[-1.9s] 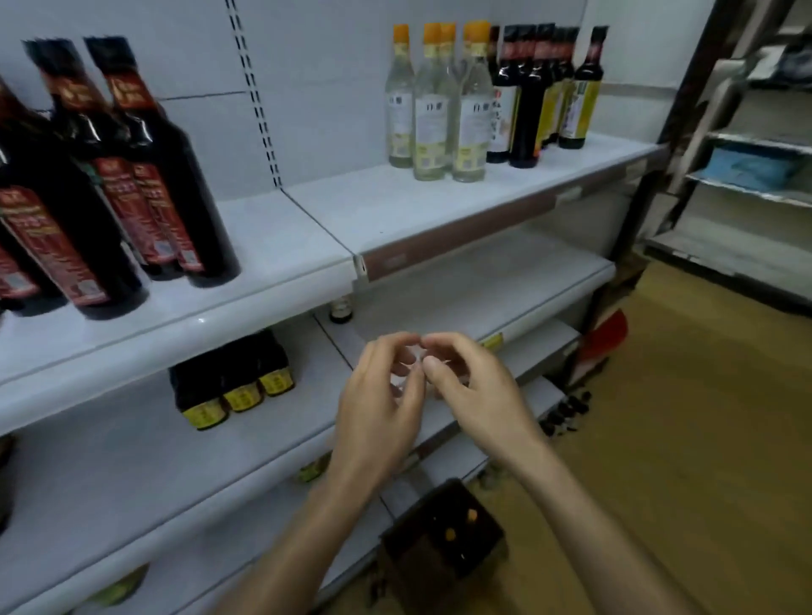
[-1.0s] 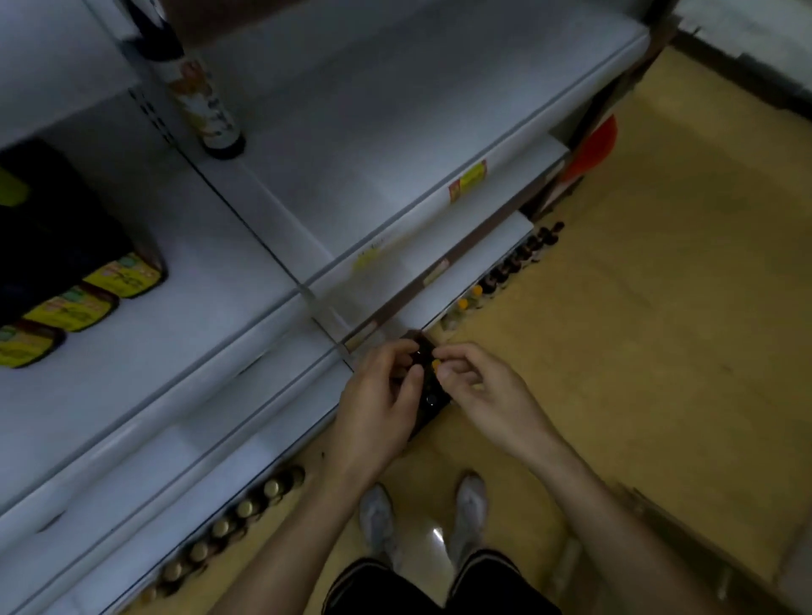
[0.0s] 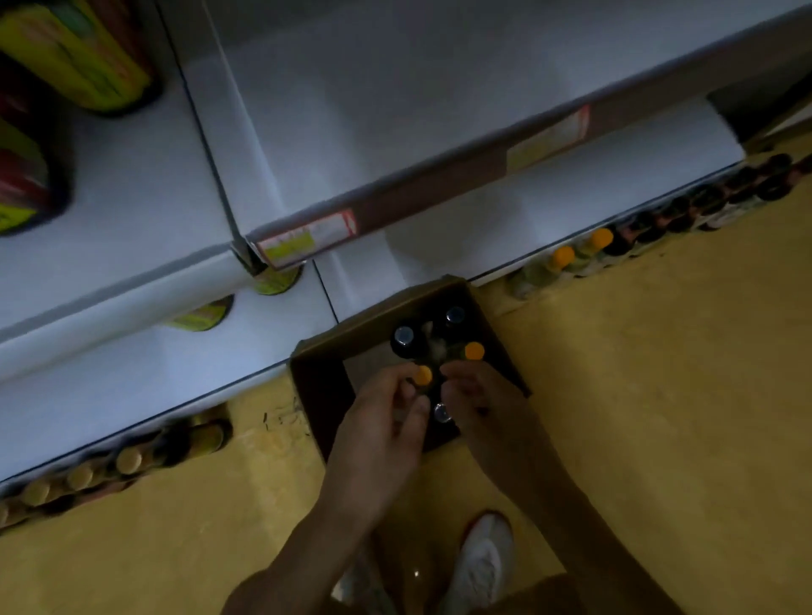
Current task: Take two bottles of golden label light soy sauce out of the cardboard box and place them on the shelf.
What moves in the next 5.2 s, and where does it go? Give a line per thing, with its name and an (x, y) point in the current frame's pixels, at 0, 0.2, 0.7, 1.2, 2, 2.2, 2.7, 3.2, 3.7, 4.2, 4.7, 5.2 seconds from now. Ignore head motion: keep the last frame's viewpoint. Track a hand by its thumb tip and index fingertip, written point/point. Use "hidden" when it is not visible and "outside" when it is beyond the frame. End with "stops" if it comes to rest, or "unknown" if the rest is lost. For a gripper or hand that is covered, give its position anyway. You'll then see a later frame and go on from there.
golden label light soy sauce bottle: (406, 345) (406, 345) (406, 345) (412, 345) (407, 347) (405, 350) (392, 357) (345, 412) hidden hidden hidden hidden
golden label light soy sauce bottle: (449, 327) (449, 327) (449, 327) (442, 328) (440, 334) (444, 332) (449, 337) (428, 380) hidden hidden hidden hidden
left hand: (423, 399)/(427, 372) (423, 378)/(417, 348) (423, 341)/(412, 308) (420, 340)/(414, 312) (419, 340)/(415, 328) (417, 340)/(413, 329) (407, 330)/(402, 328) (371, 372)/(363, 361) unknown
right hand: (446, 382)/(442, 366) (441, 367)/(440, 348) (442, 335)/(438, 311) (444, 330)/(438, 296) (437, 332)/(436, 312) (438, 323)/(439, 309) (442, 312)/(442, 297) (409, 382)/(413, 354) unknown

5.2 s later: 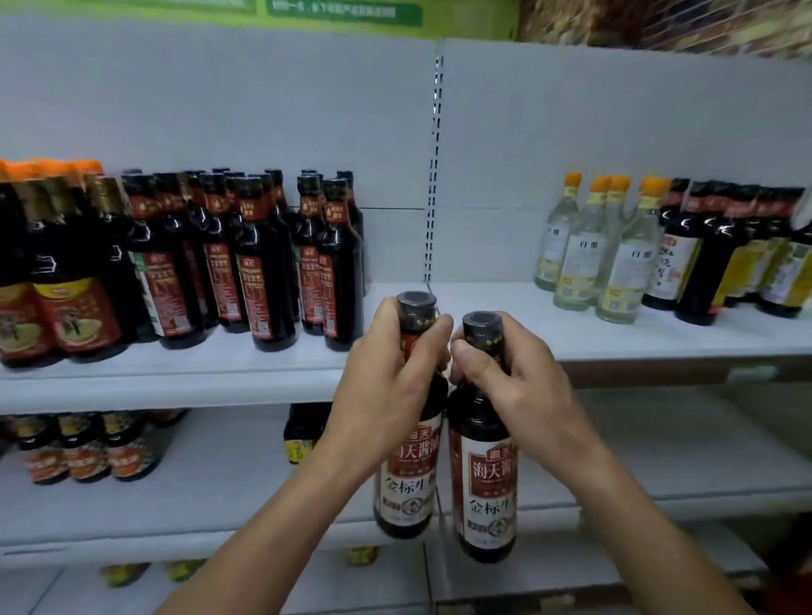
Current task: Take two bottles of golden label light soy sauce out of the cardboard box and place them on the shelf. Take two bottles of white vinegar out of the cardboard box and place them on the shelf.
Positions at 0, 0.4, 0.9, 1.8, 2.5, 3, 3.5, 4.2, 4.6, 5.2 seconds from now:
golden label light soy sauce bottle: (410, 425) (425, 322) (407, 292) (383, 287) (377, 288) (371, 285) (375, 279) (375, 279) (375, 279) hidden
golden label light soy sauce bottle: (483, 446) (497, 335) (470, 283) (421, 271) (392, 271) (391, 265) (391, 265) (391, 265) (391, 265) hidden
left hand: (447, 315)/(439, 328) (480, 204)/(467, 222) (456, 185)/(441, 200) (409, 186)/(395, 200) (395, 194)/(372, 171) (399, 199)/(367, 168) (414, 250)/(392, 211) (465, 391)/(462, 369) (505, 495)/(501, 475) outside/(542, 614)
right hand: (452, 340)/(453, 349) (493, 229)/(490, 244) (474, 190)/(473, 201) (412, 190)/(412, 198) (376, 202)/(373, 194) (403, 225)/(395, 214) (428, 246)/(417, 233) (476, 386)/(463, 371) (513, 496)/(502, 478) outside

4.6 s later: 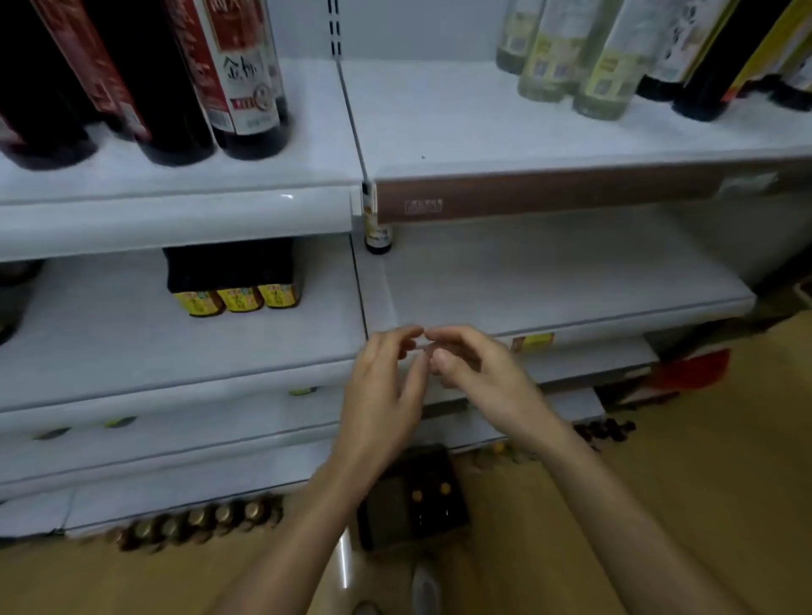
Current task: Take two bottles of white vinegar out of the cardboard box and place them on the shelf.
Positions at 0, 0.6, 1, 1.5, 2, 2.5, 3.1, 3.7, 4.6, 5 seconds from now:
clear white vinegar bottle with orange cap: (416, 507) (416, 507) (416, 507) (418, 504) (421, 500) (423, 497) (416, 492) (416, 489) (404, 488) (414, 483)
clear white vinegar bottle with orange cap: (444, 501) (444, 501) (444, 501) (441, 498) (439, 496) (436, 493) (432, 488) (431, 486) (427, 479) (453, 482)
left hand: (426, 350)/(424, 326) (464, 453)/(464, 435) (457, 486)/(455, 473) (434, 490)/(431, 479) (429, 489)/(431, 476) (426, 500)/(427, 487) (419, 480)/(417, 475) (418, 474)/(417, 472) (406, 477)/(403, 472) (417, 470)/(412, 471)
right hand: (435, 350)/(425, 328) (478, 459)/(470, 447) (465, 483)/(459, 474) (439, 477)/(436, 473) (432, 484)/(427, 476) (437, 493)/(431, 483) (431, 484)/(427, 471) (425, 478)/(424, 468) (426, 480)/(427, 467) (449, 483)/(450, 470)

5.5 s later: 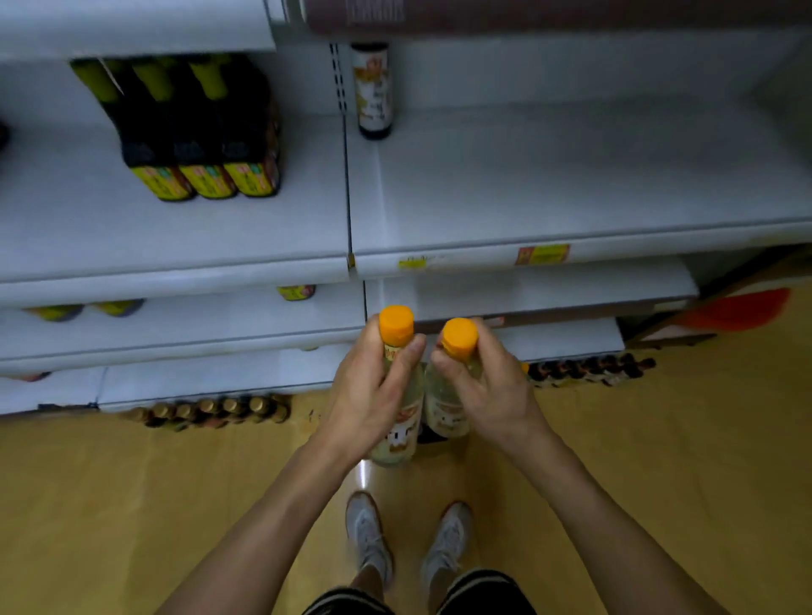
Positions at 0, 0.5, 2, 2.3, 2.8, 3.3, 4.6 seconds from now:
clear white vinegar bottle with orange cap: (397, 393) (271, 409) hidden hidden outside outside outside
clear white vinegar bottle with orange cap: (450, 384) (395, 410) hidden outside outside outside outside
left hand: (423, 336)/(408, 353) (366, 242)/(343, 280) unknown
right hand: (429, 350)/(443, 353) (360, 265)/(398, 278) unknown

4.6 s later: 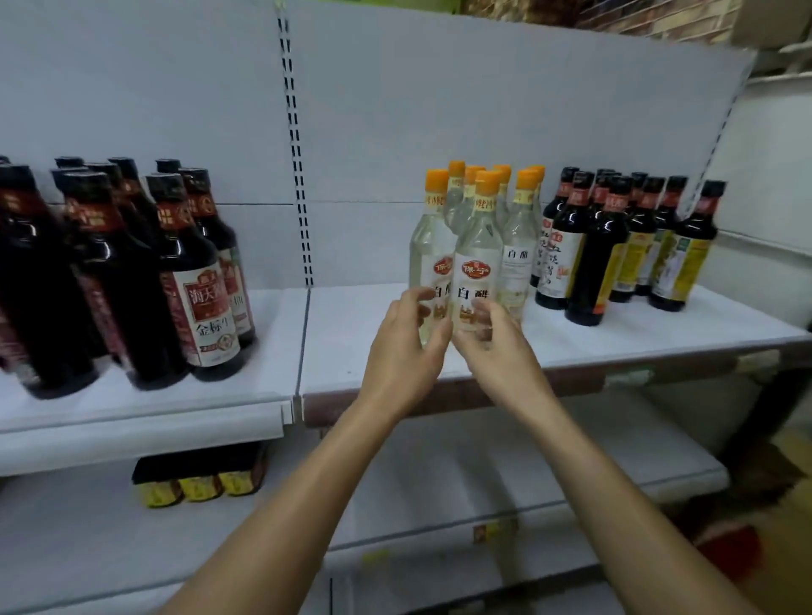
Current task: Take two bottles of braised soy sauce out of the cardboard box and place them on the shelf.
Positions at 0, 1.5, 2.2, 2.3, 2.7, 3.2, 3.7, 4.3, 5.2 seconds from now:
left hand: (447, 317)/(434, 291) outside outside outside outside outside outside outside outside
right hand: (454, 328)/(471, 297) outside outside outside outside outside outside outside outside

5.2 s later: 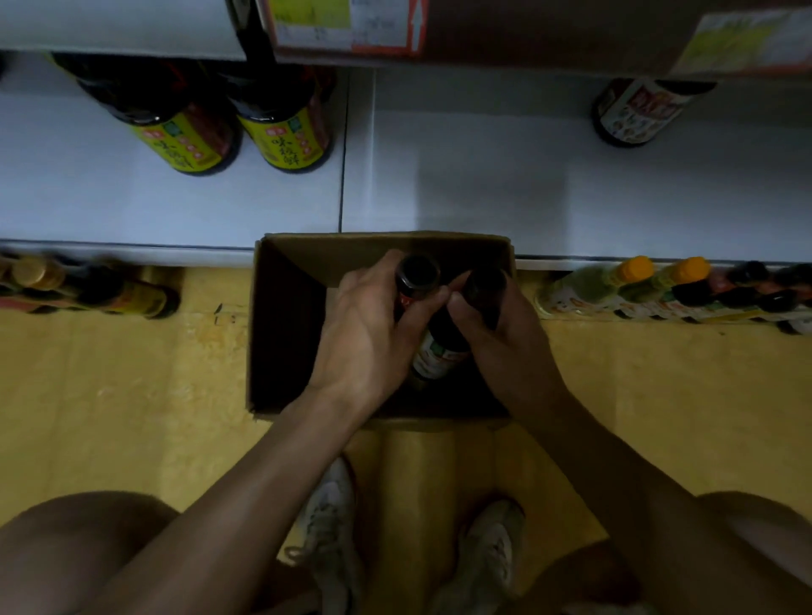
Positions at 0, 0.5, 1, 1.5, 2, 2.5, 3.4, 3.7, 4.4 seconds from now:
braised soy sauce bottle with food-picture label: (454, 330) (655, 350) hidden hidden hidden hidden hidden hidden hidden
left hand: (444, 285)/(430, 277) (586, 225)/(533, 219) unknown
right hand: (455, 299)/(453, 276) (696, 272)/(620, 256) unknown

